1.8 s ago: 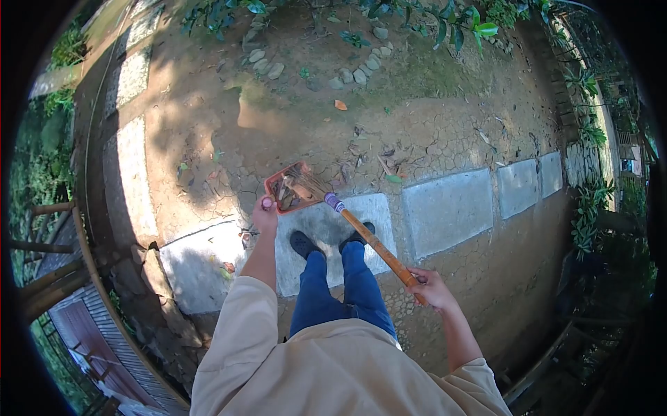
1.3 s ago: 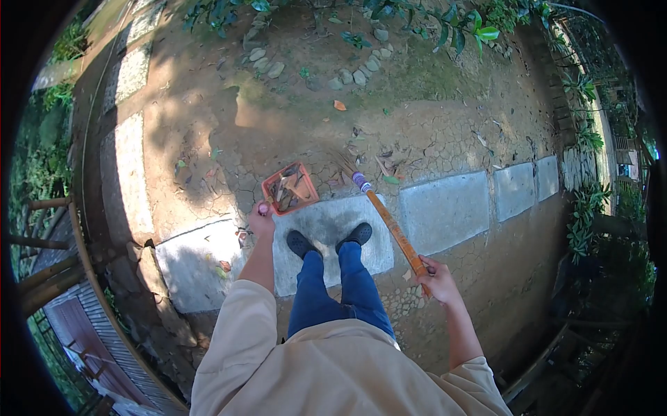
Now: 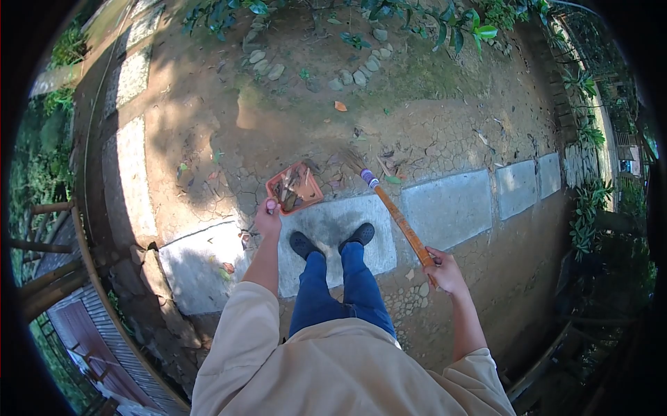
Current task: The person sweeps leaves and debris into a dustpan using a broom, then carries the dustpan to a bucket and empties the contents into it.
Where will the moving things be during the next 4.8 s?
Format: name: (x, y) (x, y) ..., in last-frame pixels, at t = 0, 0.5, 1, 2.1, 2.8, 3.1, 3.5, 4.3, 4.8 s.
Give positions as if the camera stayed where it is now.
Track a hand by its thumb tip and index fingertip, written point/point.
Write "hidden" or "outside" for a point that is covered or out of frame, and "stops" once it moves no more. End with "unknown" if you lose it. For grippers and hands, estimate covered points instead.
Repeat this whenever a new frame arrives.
stick broom with wooden handle and purple collar: (390, 206) (361, 223) (367, 217) (366, 216) (352, 211) (357, 213) (377, 204) (363, 225) (380, 205)
pile of dry leaves and debris: (289, 190) (287, 192) (286, 192) (287, 193) (274, 194) (275, 193) (279, 195) stops
left hand: (277, 207)/(269, 199) (277, 207)/(269, 199) (276, 207)/(269, 199) (272, 204)/(264, 197) (266, 210)/(255, 201) (266, 212)/(257, 204) (266, 211)/(258, 203) (277, 204)/(269, 195) (276, 206)/(269, 197)
right hand: (426, 271)/(428, 249) (413, 279)/(410, 257) (423, 285)/(422, 258) (424, 278)/(420, 256) (400, 259)/(396, 240) (413, 276)/(411, 253) (423, 270)/(424, 248) (416, 294)/(416, 273) (412, 268)/(414, 248)

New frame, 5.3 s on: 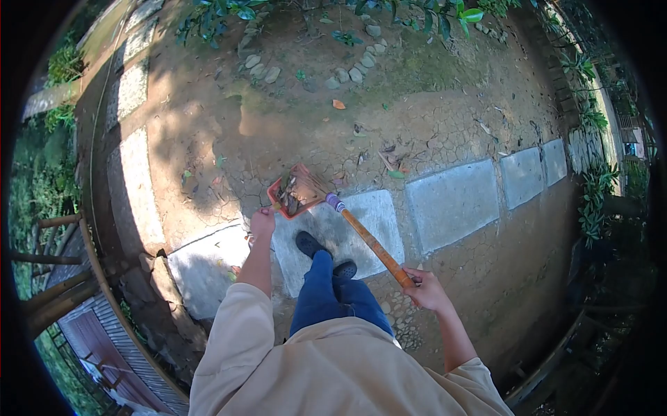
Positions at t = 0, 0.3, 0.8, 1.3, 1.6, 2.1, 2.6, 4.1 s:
stick broom with wooden handle and purple collar: (357, 227) (383, 229) (409, 239) (397, 238) (364, 243) (368, 239) (366, 233) (343, 229)
orange-red long-handled dustpan: (295, 192) (300, 198) (316, 213) (314, 189) (311, 178) (308, 183) (296, 183) (291, 184)
pile of dry leaves and debris: (289, 194) (293, 199) (310, 212) (307, 187) (305, 175) (302, 181) (290, 182) (284, 182)
left hand: (275, 208)/(266, 210) (281, 222)/(278, 231) (280, 225)/(282, 229) (282, 194)/(277, 198) (284, 185)/(280, 188) (271, 186)/(263, 187) (267, 189)/(260, 191) (256, 189)/(250, 191)
right hand: (404, 293)/(404, 269) (422, 296)/(423, 273) (434, 308)/(437, 288) (405, 306)/(411, 290) (382, 312)/(386, 293) (376, 318)/(383, 300) (369, 304)/(379, 286) (369, 309)/(374, 286)

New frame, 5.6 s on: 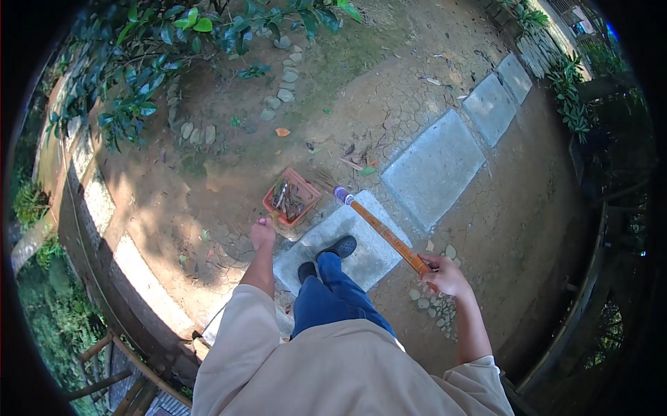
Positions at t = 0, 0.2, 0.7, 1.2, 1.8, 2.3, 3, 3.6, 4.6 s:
stick broom with wooden handle and purple collar: (371, 219) (377, 203) (366, 191) (378, 180) (347, 157) (323, 173) (287, 139) (295, 149) (296, 167)
orange-red long-handled dustpan: (291, 198) (292, 193) (294, 184) (297, 184) (284, 178) (264, 178) (244, 168) (244, 169) (256, 166)
pile of dry leaves and debris: (286, 199) (288, 195) (289, 188) (293, 187) (279, 182) (259, 181) (241, 173) (241, 172) (251, 171)
left hand: (269, 218)/(264, 222) (267, 215)/(262, 220) (274, 208)/(269, 213) (270, 209)/(267, 212) (258, 204)/(255, 209) (238, 204)/(237, 209) (220, 198)/(220, 204) (223, 200)/(220, 202) (230, 198)/(227, 201)
right hand: (423, 279)/(420, 258) (421, 259)/(420, 239) (405, 234)/(403, 214) (437, 231)/(430, 212) (392, 202)/(390, 186) (387, 226)/(385, 207) (325, 174)/(327, 160) (350, 192)/(351, 174) (357, 226)/(357, 202)

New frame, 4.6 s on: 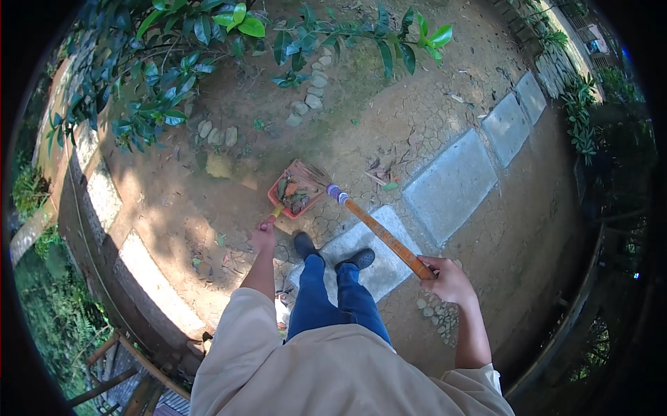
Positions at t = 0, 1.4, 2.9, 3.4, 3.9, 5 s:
stick broom with wooden handle and purple collar: (367, 219) (357, 216) (362, 220) (422, 221) (431, 224) (423, 216)
orange-red long-handled dustpan: (297, 189) (281, 194) (284, 192) (326, 185) (354, 192) (333, 191)
pile of dry leaves and debris: (292, 194) (277, 198) (279, 195) (321, 188) (349, 194) (329, 193)
left hand: (269, 222)/(265, 224) (253, 226)/(250, 228) (253, 227)/(251, 230) (294, 212)/(287, 212) (325, 212)/(318, 211) (302, 216)/(295, 215)
right hand: (425, 284)/(422, 259) (415, 274)/(410, 252) (422, 286)/(419, 263) (450, 292)/(451, 275) (448, 275)/(448, 263) (448, 265)/(446, 250)

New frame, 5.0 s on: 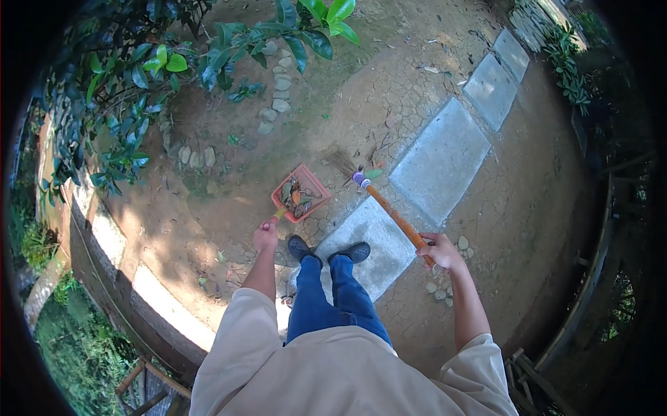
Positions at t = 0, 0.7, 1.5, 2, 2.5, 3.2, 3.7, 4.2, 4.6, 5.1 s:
stick broom with wooden handle and purple collar: (385, 205) (373, 213) (337, 241) (339, 228) (341, 243) (340, 288) (373, 295) (391, 261) (354, 266) (364, 249)
orange-red long-handled dustpan: (300, 193) (288, 201) (273, 209) (274, 208) (276, 209) (282, 221) (302, 221) (309, 206) (309, 198) (303, 194)
pile of dry leaves and debris: (296, 197) (284, 205) (269, 213) (271, 212) (273, 213) (278, 224) (296, 223) (304, 207) (303, 202) (297, 196)
left hand: (273, 224)/(268, 224) (252, 239)/(249, 238) (246, 244)/(242, 242) (249, 240)/(246, 240) (251, 241)/(248, 241) (260, 252)/(254, 248) (266, 242)/(264, 242) (282, 222)/(278, 225) (281, 210)/(276, 212) (267, 204)/(263, 204)
right hand: (420, 255)/(420, 237) (420, 278)/(421, 258) (396, 302)/(394, 280) (377, 285)/(381, 264) (387, 311)/(390, 288) (377, 348)/(379, 327) (391, 364)/(399, 344) (386, 329)/(398, 313) (364, 331)/(372, 314) (370, 323)/(381, 306)

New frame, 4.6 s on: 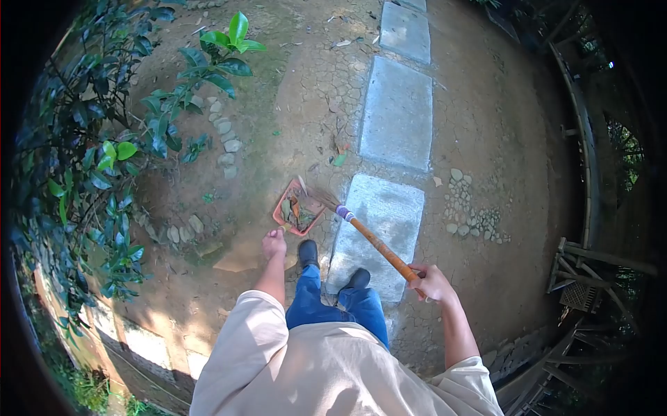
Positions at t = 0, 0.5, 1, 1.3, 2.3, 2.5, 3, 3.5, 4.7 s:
stick broom with wooden handle and purple collar: (369, 236) (369, 215) (349, 227) (349, 241) (357, 253) (366, 250) (383, 244) (373, 257) (373, 243)
orange-red long-handled dustpan: (299, 206) (292, 205) (280, 209) (279, 211) (294, 212) (297, 211) (307, 207) (307, 209) (303, 197)
pile of dry leaves and debris: (296, 211) (288, 209) (275, 213) (275, 213) (291, 215) (293, 214) (302, 209) (304, 212) (299, 200)
left hand: (281, 229)/(278, 233) (266, 230)/(263, 233) (256, 235)/(252, 238) (257, 235)/(253, 238) (269, 234)/(265, 234) (269, 233)/(265, 232) (281, 231)/(276, 229) (280, 230)/(277, 230) (280, 218)/(276, 221)
right hand: (411, 286)/(410, 269) (411, 276)/(413, 257) (389, 272)/(387, 252) (403, 294)/(399, 273) (408, 310)/(407, 292) (412, 314)/(412, 293) (411, 309)/(416, 290) (417, 323)/(417, 302) (417, 304)/(417, 284)

